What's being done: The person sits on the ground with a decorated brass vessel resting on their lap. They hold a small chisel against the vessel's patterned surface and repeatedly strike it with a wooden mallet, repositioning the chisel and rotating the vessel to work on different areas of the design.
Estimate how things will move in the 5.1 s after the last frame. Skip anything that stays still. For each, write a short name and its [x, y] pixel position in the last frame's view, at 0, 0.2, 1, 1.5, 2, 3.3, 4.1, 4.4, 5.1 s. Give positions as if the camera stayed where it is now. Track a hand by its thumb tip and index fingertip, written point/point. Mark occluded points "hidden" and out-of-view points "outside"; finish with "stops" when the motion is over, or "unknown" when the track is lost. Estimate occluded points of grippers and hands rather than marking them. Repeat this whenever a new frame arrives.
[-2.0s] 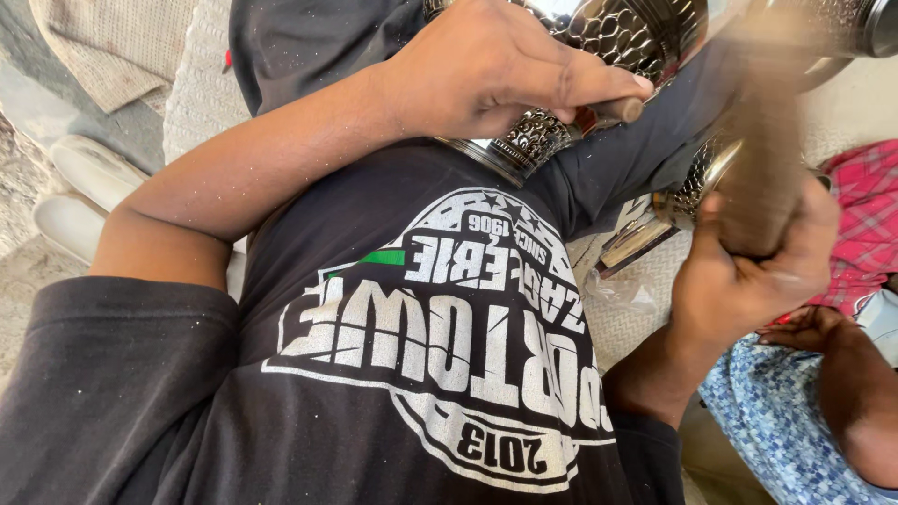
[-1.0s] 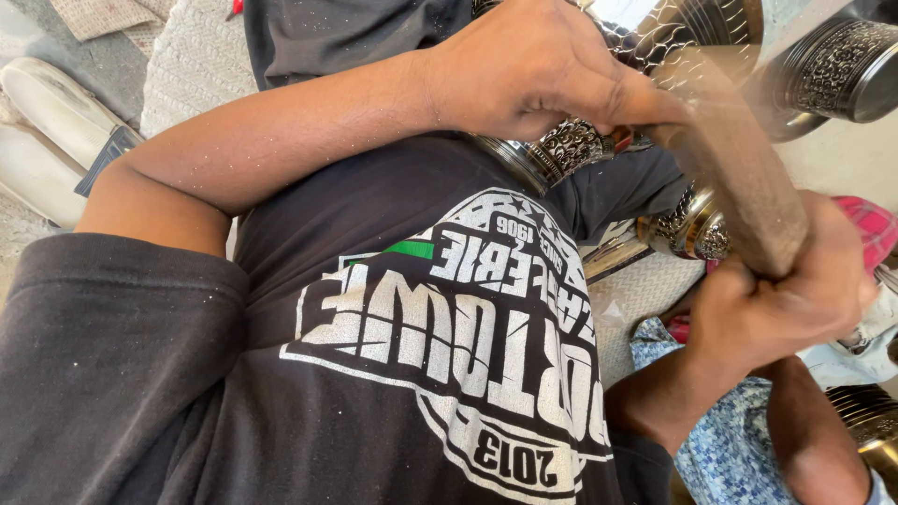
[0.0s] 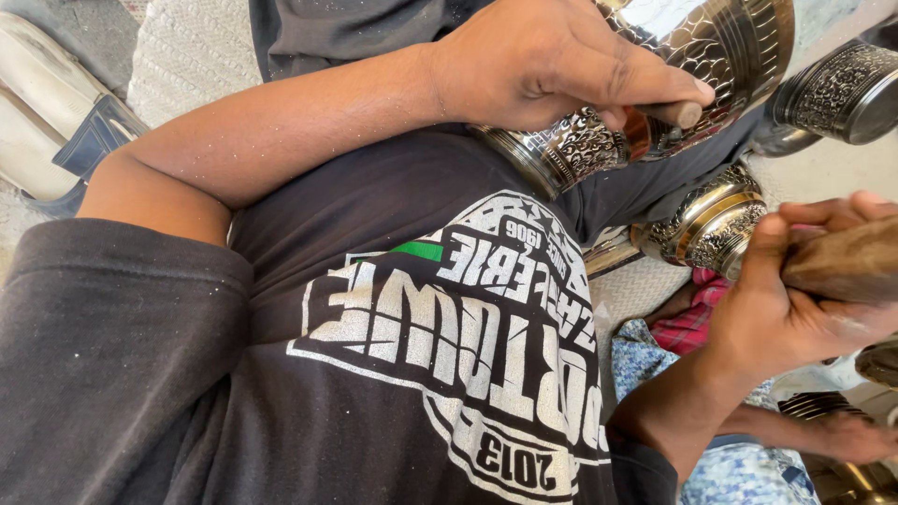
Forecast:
wooden mallet stick: [846, 262] [852, 258] [788, 132] [844, 231] [822, 162] [841, 225] [661, 137] [773, 213] [662, 199]
small chisel with red band: [666, 114] [670, 116] [653, 90] [643, 97] [630, 100] [606, 97] [624, 49] [632, 28] [699, 212]
engraved brass vessel with copper band: [645, 87] [645, 87] [645, 87] [645, 87] [645, 87] [645, 87] [645, 87] [626, 118] [630, 211]
left hand: [585, 82]/[686, 95] [582, 82]/[677, 94] [586, 76]/[664, 73] [578, 75]/[647, 79] [587, 93]/[639, 80] [573, 83]/[620, 82] [551, 82]/[585, 82] [607, 73]/[653, 27] [637, 165]/[734, 201]
right hand: [804, 241]/[844, 211] [802, 250]/[834, 208] [785, 216]/[852, 181] [778, 215]/[830, 183] [791, 222]/[809, 197] [794, 218]/[831, 178] [760, 247]/[780, 198] [680, 216]/[747, 211] [623, 238]/[661, 234]

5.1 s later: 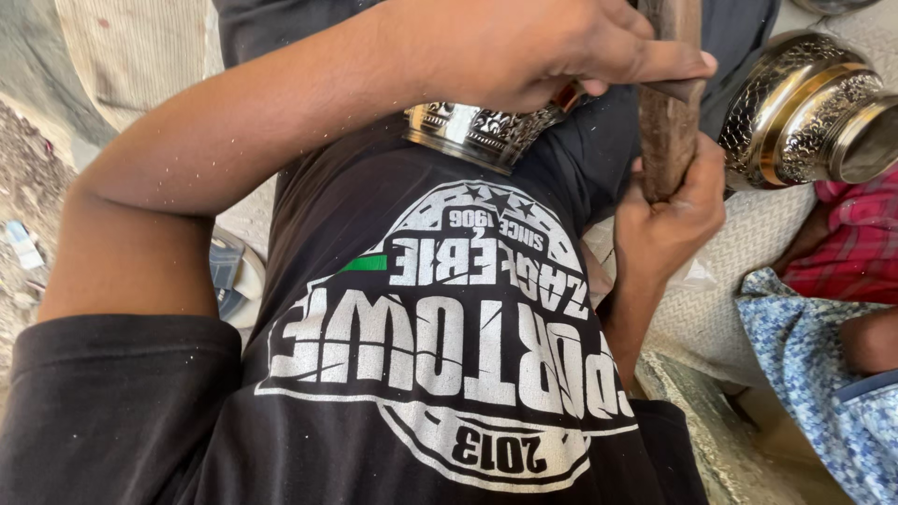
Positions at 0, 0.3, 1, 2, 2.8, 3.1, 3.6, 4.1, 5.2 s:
wooden mallet stick: [671, 98] [801, 193] [769, 111] [771, 144] [870, 167] [793, 117] [793, 10] [883, 98] [887, 49]
small chisel with red band: [666, 88] [673, 91] [678, 73] [668, 62] [666, 49] [656, 32] [647, 15] [653, 1] outside
left hand: [577, 71]/[695, 55] [589, 78]/[687, 67] [587, 70]/[693, 50] [581, 60]/[677, 46] [574, 55]/[663, 32] [564, 55]/[662, 22] [546, 42]/outside [553, 39]/outside [531, 29]/outside
right hand: [648, 162]/[682, 138] [686, 171]/[789, 164] [698, 170]/[785, 161] [720, 152]/[797, 128] [733, 140]/[799, 108] [737, 133]/[819, 102] [758, 100]/[853, 62] [771, 91]/[876, 43] [798, 73]/[882, 17]

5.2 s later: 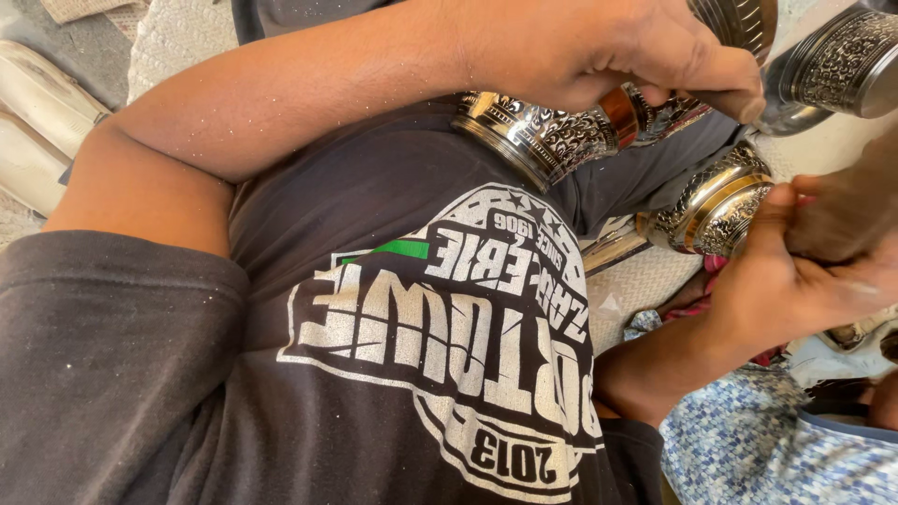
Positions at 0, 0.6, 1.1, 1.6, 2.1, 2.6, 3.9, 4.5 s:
wooden mallet stick: [849, 208] [808, 111] [857, 117] [870, 184] [873, 178] [865, 150] [870, 136] [749, 62]
small chisel with red band: [730, 102] [710, 74] [726, 69] [719, 59] [706, 52] [687, 49] [658, 31] [612, 40]
left hand: [632, 89]/[745, 96] [631, 70]/[750, 60] [635, 71]/[739, 65] [622, 63]/[722, 48] [631, 56]/[707, 42] [616, 56]/[686, 47] [599, 43]/[657, 32] [585, 38]/[635, 38]
right hand: [779, 197]/[860, 187] [787, 202]/[827, 163] [779, 181]/[827, 159] [791, 167]/[843, 146] [802, 169]/[812, 184] [823, 159]/[828, 147] [808, 143]/[816, 119] [828, 136]/[836, 95]

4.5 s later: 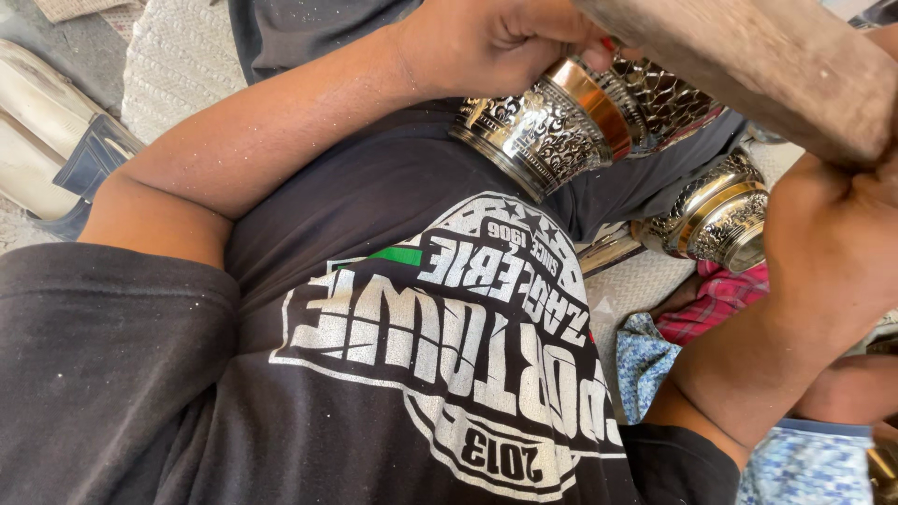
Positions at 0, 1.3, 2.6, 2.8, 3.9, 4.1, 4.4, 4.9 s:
wooden mallet stick: [751, 67] [883, 104] [748, 61] [878, 99] [859, 111] [803, 136] [807, 174] [858, 139]
small chisel with red band: [609, 43] [611, 20] [579, 22] [582, 25] outside [633, 18] [683, 81] [673, 76]
left hand: [582, 41]/[633, 43] [568, 22]/[614, 28] [556, 30]/[585, 31] [562, 31]/[576, 45] outside [616, 48]/[634, 27] [623, 61]/[721, 56] [626, 57]/[698, 62]
right hand: [830, 144]/[840, 102] [836, 137]/[843, 89] [828, 144]/[843, 84] [813, 119]/[824, 88] [748, 144]/[826, 115] [684, 149]/[745, 135] [732, 161]/[802, 152] [827, 216]/[846, 162]

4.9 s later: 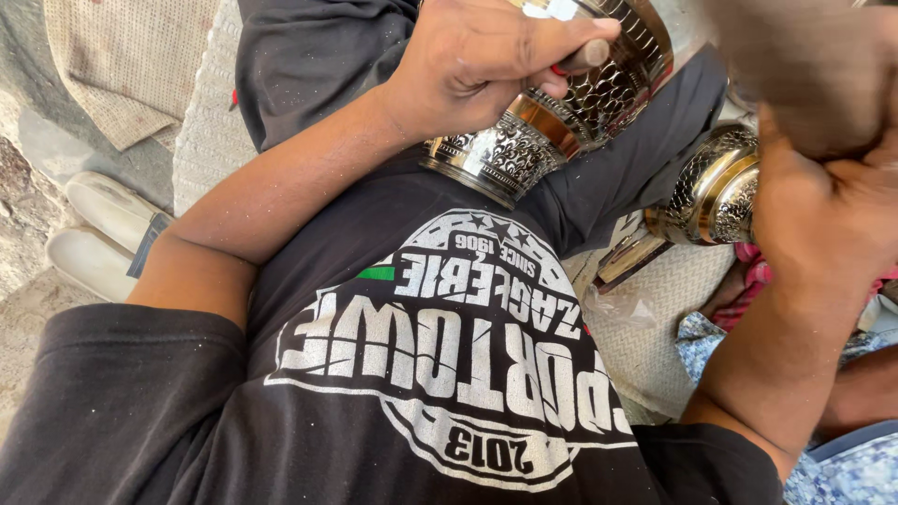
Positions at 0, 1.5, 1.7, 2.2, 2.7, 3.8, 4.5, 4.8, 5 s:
wooden mallet stick: [807, 70] [729, 219] [662, 179] [814, 89] [735, 105] [891, 42] [710, 60] [699, 89] [709, 98]
small chisel with red band: [582, 59] [600, 130] [580, 142] [626, 81] [615, 89] [587, 30] [556, 55] [542, 62] [536, 64]
left hand: [544, 56]/[589, 39] [564, 112]/[620, 132] [557, 117]/[613, 138] [572, 87]/[659, 74] [572, 85]/[645, 80] [544, 50]/[591, 11] [537, 58]/[545, 59] [535, 71]/[555, 56] [532, 68]/[554, 58]
right hand: [812, 155]/[796, 95] [678, 210]/[715, 207] [641, 199]/[665, 205] [718, 169]/[795, 144] [726, 186]/[759, 156] [820, 143]/[876, 101] [818, 165]/[804, 90] [802, 166]/[792, 87] [777, 156]/[792, 86]

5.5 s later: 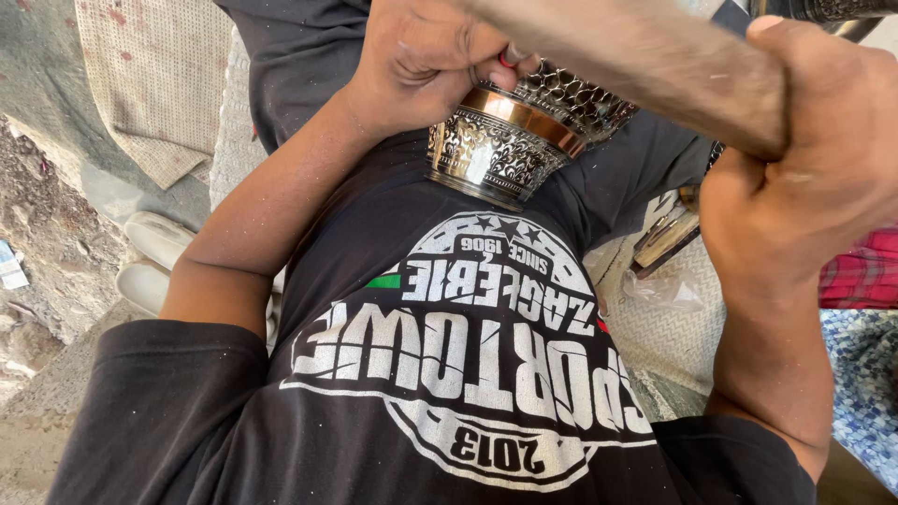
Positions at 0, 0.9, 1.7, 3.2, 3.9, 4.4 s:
wooden mallet stick: [645, 59] [697, 83] [846, 91] [766, 45] [850, 59] [835, 34]
small chisel with red band: [512, 56] [512, 57] [547, 42] [570, 15] [577, 15] [576, 5]
left hand: [505, 54]/[540, 38] [477, 52]/[519, 54] [524, 54]/[567, 19] [532, 42]/outside [535, 40]/outside [540, 42]/outside
right hand: [789, 136]/[765, 57] [735, 162]/[736, 94] [740, 123]/[817, 74] [787, 119]/[808, 77] [740, 85]/[805, 23] [788, 96]/[830, 36]

